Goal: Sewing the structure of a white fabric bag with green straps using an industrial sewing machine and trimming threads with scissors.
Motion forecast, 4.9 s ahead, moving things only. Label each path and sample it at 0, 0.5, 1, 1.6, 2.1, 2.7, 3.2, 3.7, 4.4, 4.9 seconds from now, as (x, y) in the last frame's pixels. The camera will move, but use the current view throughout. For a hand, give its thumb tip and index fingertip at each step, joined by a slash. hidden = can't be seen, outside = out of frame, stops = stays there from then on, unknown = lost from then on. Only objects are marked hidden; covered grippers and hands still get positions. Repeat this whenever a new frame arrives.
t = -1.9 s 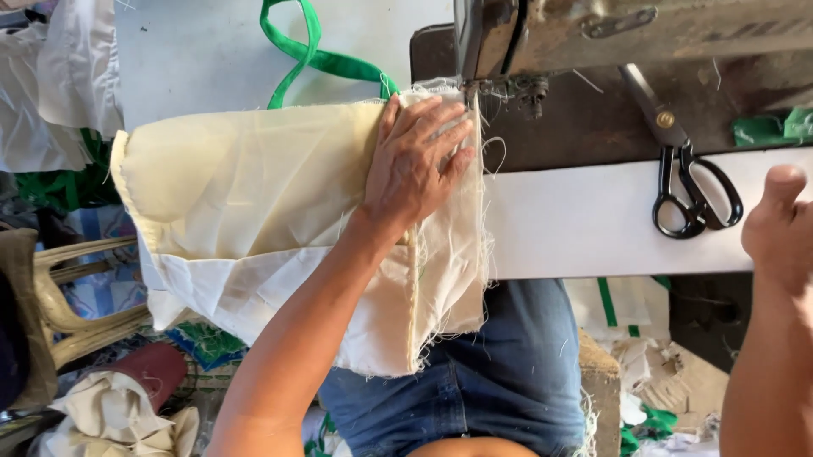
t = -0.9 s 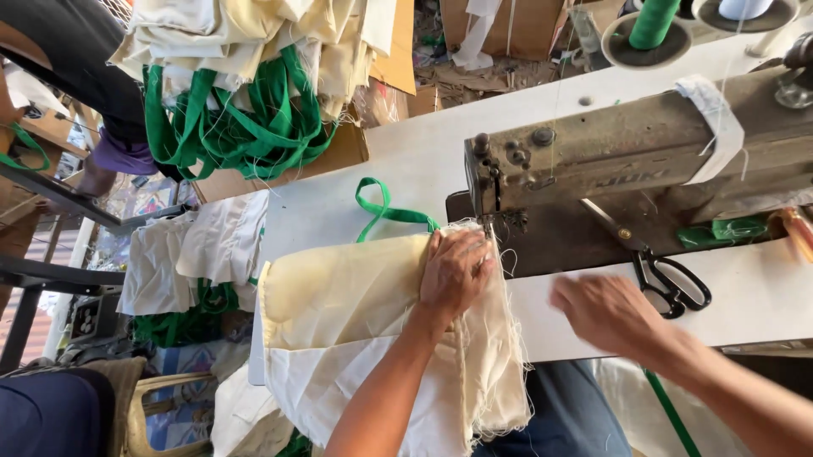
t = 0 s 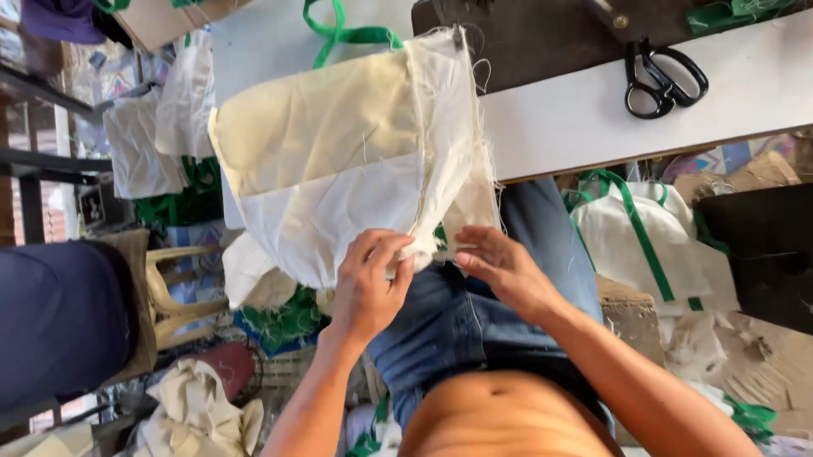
white and cream fabric bag with green straps: (356, 159) (378, 159) (378, 165) (374, 171) (355, 171) (342, 176) (340, 179) stops
left hand: (407, 253)/(412, 241) (443, 274)/(431, 235) (443, 249)/(443, 247) (430, 254)/(427, 252) (435, 256)/(430, 256) (402, 250)/(406, 252) (410, 243)/(411, 255) (417, 247)/(417, 257) (414, 257)/(409, 256) (409, 250)/(408, 253)
right hand: (460, 258)/(462, 234) (421, 273)/(421, 269) (519, 247)/(522, 246) (501, 263)/(488, 258) (452, 266)/(439, 273) (418, 255)/(409, 264) (421, 235)/(425, 230) (428, 234)/(425, 244) (437, 258)/(437, 257) (438, 233)/(431, 242)

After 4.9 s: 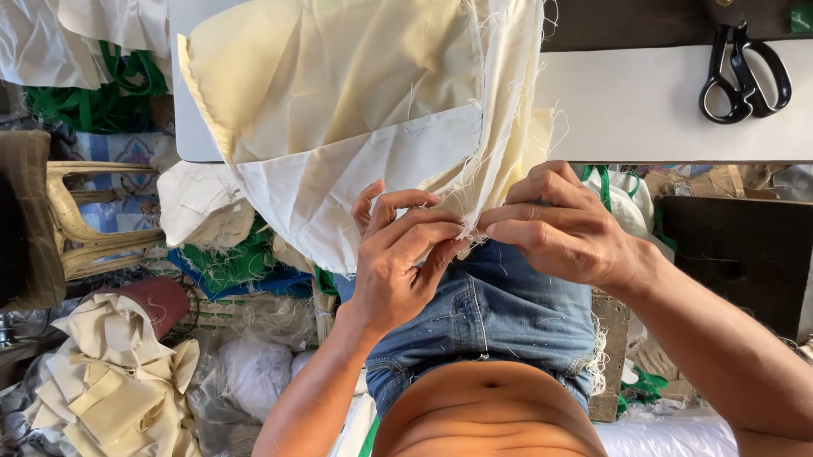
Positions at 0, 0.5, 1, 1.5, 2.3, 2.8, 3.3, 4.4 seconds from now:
white and cream fabric bag with green straps: (368, 121) (369, 121) (378, 100) (390, 84) (412, 41) (405, 41) (396, 59) (395, 50)
left hand: (465, 235)/(460, 238) (471, 241)/(462, 237) (469, 225)/(459, 234) (464, 221)/(460, 226) (426, 181)/(408, 192) (481, 206)/(475, 219) (485, 204)/(490, 218) (462, 204)/(459, 211)
right hand: (514, 223)/(501, 232) (505, 254)/(491, 245) (521, 156)/(538, 128) (521, 78)/(526, 77) (495, 45)/(510, 55) (527, 30)/(535, 50) (534, 46)/(537, 65) (552, 64)/(541, 74)

